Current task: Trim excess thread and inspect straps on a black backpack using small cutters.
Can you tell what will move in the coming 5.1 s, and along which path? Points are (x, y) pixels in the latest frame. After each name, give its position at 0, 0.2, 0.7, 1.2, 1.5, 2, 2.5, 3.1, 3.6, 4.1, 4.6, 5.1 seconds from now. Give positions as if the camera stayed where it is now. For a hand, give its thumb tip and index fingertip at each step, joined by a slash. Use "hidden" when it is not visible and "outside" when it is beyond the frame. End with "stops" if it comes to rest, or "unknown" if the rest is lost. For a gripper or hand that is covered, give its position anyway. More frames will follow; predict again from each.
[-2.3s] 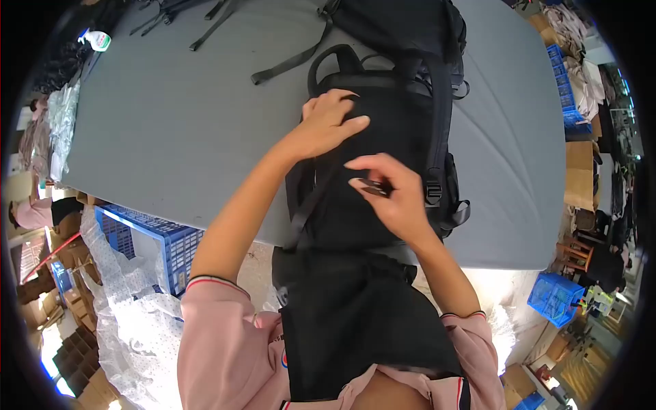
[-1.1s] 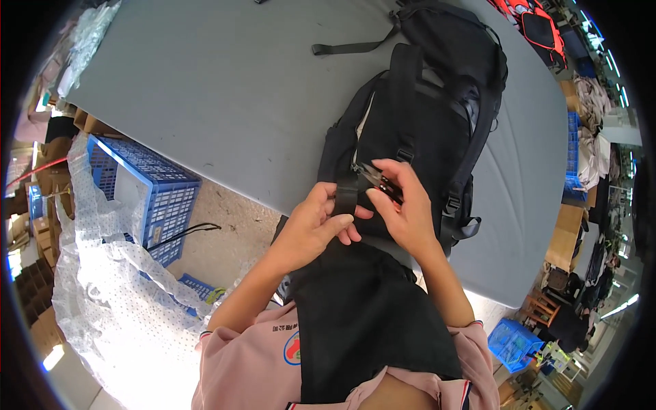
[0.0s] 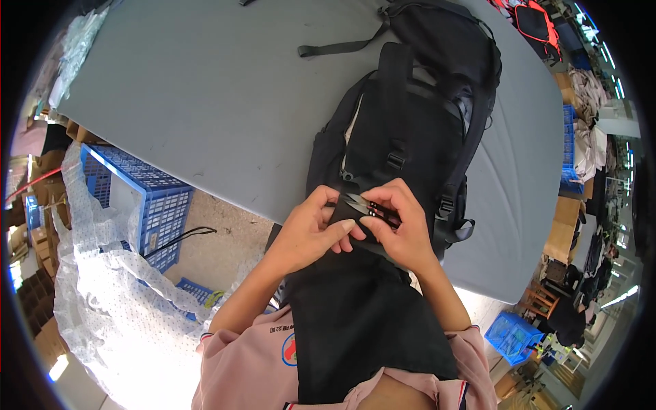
black backpack: (398, 154) (399, 156) (404, 154) (404, 154) (410, 150) (407, 151) (406, 152) (405, 154) (409, 156) (403, 156) (396, 169) (451, 196)
small thread snips with orange cord: (373, 210) (377, 210) (382, 214) (434, 215) (398, 187) (424, 196) (402, 186) (403, 189) (405, 188) (411, 196) (377, 252) (424, 292)
left hand: (350, 220)/(345, 205) (361, 227)/(360, 210) (365, 205)/(348, 206) (367, 179)/(363, 182) (376, 185)/(372, 178) (369, 175)/(368, 177) (370, 186)/(369, 183) (368, 185)/(367, 182) (368, 188)/(366, 186) (296, 134)/(305, 133) (333, 215)/(336, 202) (411, 245)/(425, 242)
right hand: (368, 215)/(366, 198) (372, 217)/(353, 192) (377, 186)/(366, 195) (417, 206)/(409, 198) (376, 187)/(379, 173) (397, 197)/(402, 194) (401, 194)/(409, 178) (399, 194)/(409, 183) (405, 194)/(412, 182) (401, 201)/(410, 185) (377, 253)/(380, 232) (414, 276)/(433, 268)

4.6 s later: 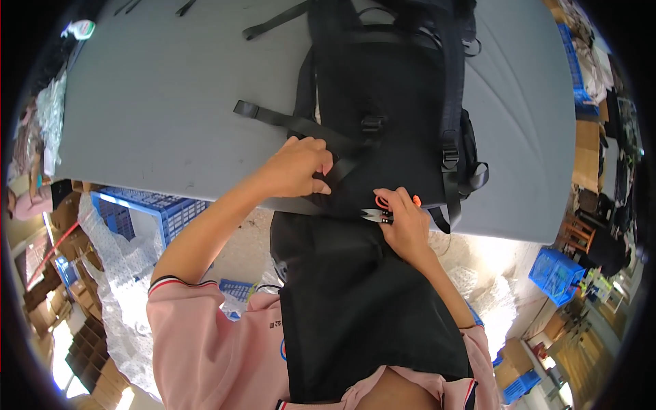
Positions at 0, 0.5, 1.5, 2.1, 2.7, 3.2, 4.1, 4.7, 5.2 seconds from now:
black backpack: (379, 121) (448, 136) (517, 153) (513, 154) (517, 165) (517, 168) (514, 165) stops
small thread snips with orange cord: (382, 216) (441, 254) (489, 223) (499, 243) (502, 227) (504, 226) (500, 226) (498, 228) (500, 223)
left hand: (324, 188)/(323, 173) (413, 203)/(427, 197) (489, 208)/(514, 183) (480, 188)/(496, 200) (488, 195)/(502, 207) stops
right hand: (383, 216)/(379, 194) (427, 236)/(446, 225) (482, 201)/(496, 211) (495, 232)/(507, 231) (494, 233)/(510, 228) (497, 227)/(507, 222) (496, 232)/(506, 225) (492, 234)/(503, 224) (496, 230)/(506, 221)

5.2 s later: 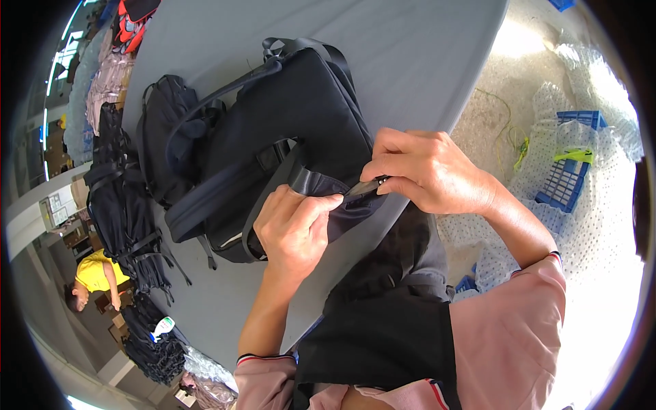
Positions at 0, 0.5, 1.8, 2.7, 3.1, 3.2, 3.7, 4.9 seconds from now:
black backpack: (281, 154) (285, 151) (276, 167) (289, 187) (283, 183) (283, 181) (289, 181) (291, 179)
small thread snips with orange cord: (373, 184) (387, 189) (401, 173) (361, 133) (359, 125) (361, 126) (367, 127) (366, 141)
left hand: (324, 203)/(334, 199) (321, 202)/(333, 197) (327, 252)/(329, 244) (307, 122)/(299, 109) (309, 120)/(302, 121) (313, 117)/(307, 127) (309, 121)/(293, 145) (311, 120)/(290, 145)
right hand: (388, 187)/(374, 174) (392, 197)/(379, 179) (390, 182)/(393, 166) (338, 137)/(352, 117) (333, 146)/(332, 130) (337, 150)/(333, 133) (346, 130)/(343, 143) (367, 149)/(369, 130)

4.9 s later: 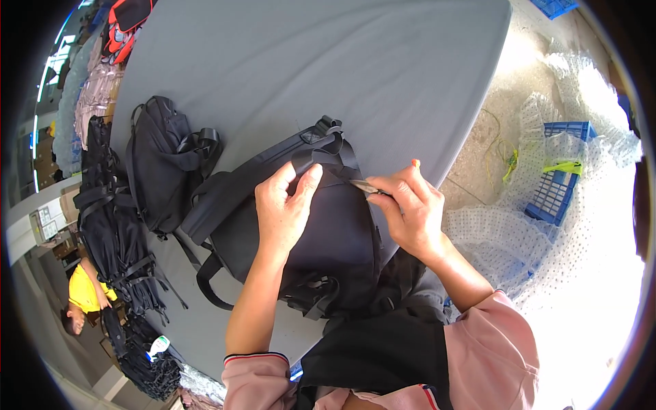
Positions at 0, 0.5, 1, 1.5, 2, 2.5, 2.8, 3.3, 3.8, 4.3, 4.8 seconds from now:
black backpack: (297, 228) (296, 227) (293, 226) (278, 271) (266, 274) (254, 289) (248, 300) (246, 301) (244, 301) (242, 300) (238, 310)
small thread snips with orange cord: (373, 189) (371, 189) (357, 156) (352, 244) (339, 195) (325, 252) (320, 287) (299, 300) (299, 300) (271, 271) (260, 286)
left hand: (316, 166)/(294, 191) (318, 164)/(296, 188) (296, 167)/(297, 156) (245, 249)/(259, 262) (290, 261)/(288, 247) (308, 294)/(298, 276) (298, 310)/(294, 296) (300, 313)/(297, 301) (296, 315)/(291, 299) (288, 319)/(299, 311) (301, 327)/(281, 324)
right hand: (373, 195)/(377, 179) (376, 196)/(377, 181) (333, 179)/(337, 156) (327, 255)/(333, 231) (325, 200)/(321, 198) (306, 275)/(304, 262) (324, 289)/(304, 282) (313, 296)/(292, 298) (312, 297)/(293, 300) (274, 283)/(268, 268) (255, 302)/(248, 288)

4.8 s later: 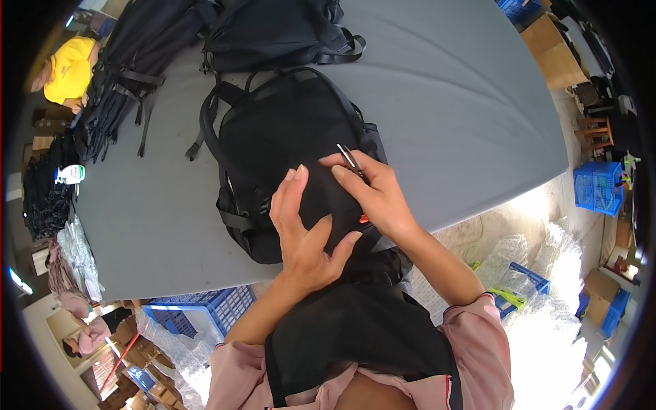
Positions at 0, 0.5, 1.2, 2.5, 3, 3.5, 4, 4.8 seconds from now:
black backpack: (297, 169) (297, 167) (302, 164) (312, 167) (308, 169) (329, 169) (321, 161) (324, 163)
small thread snips with orange cord: (353, 165) (371, 193) (391, 185) (331, 262) (374, 243) (421, 185) (406, 201) (405, 203)
left hand: (356, 231)/(337, 214) (339, 215)/(335, 191) (321, 209)/(312, 189) (290, 149)/(283, 140) (259, 155)/(245, 153) (393, 203)/(392, 195) (383, 195)/(387, 193) (376, 196)/(381, 197)
right hand: (333, 174)/(326, 159) (375, 196)/(371, 178) (388, 188)/(387, 175) (314, 256)/(315, 228) (366, 256)/(366, 242) (415, 185)/(409, 170) (401, 208)/(413, 193) (403, 210)/(413, 198)

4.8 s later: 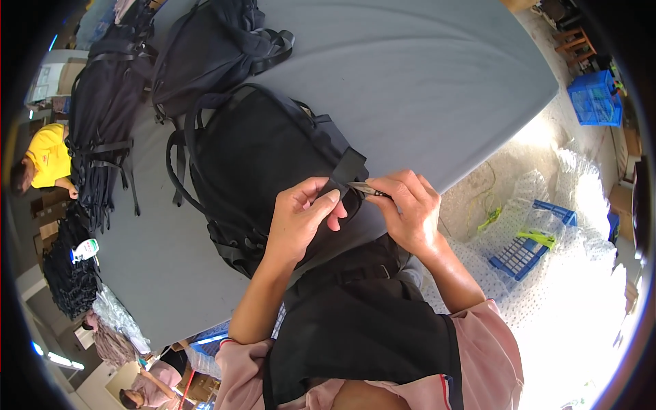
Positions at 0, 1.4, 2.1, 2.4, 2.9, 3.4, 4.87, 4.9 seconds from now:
black backpack: (272, 179) (273, 179) (277, 180) (279, 179) (280, 180) (281, 178) (252, 162) (249, 165)
small thread snips with orange cord: (372, 190) (363, 238) (379, 212) (374, 213) (376, 215) (391, 204) (300, 84) (284, 86)
left hand: (336, 193)/(344, 192) (340, 198)/(353, 178) (354, 217)/(350, 181) (361, 227)/(353, 181) (359, 225)/(351, 184) (332, 230)/(332, 213) (247, 135)/(227, 106) (241, 138)/(222, 111)
right hand: (374, 196)/(377, 183) (365, 215)/(354, 207) (378, 217)/(380, 200) (375, 220)/(376, 204) (376, 220)/(378, 206) (385, 211)/(389, 199) (289, 95)/(290, 96) (272, 95)/(275, 93)

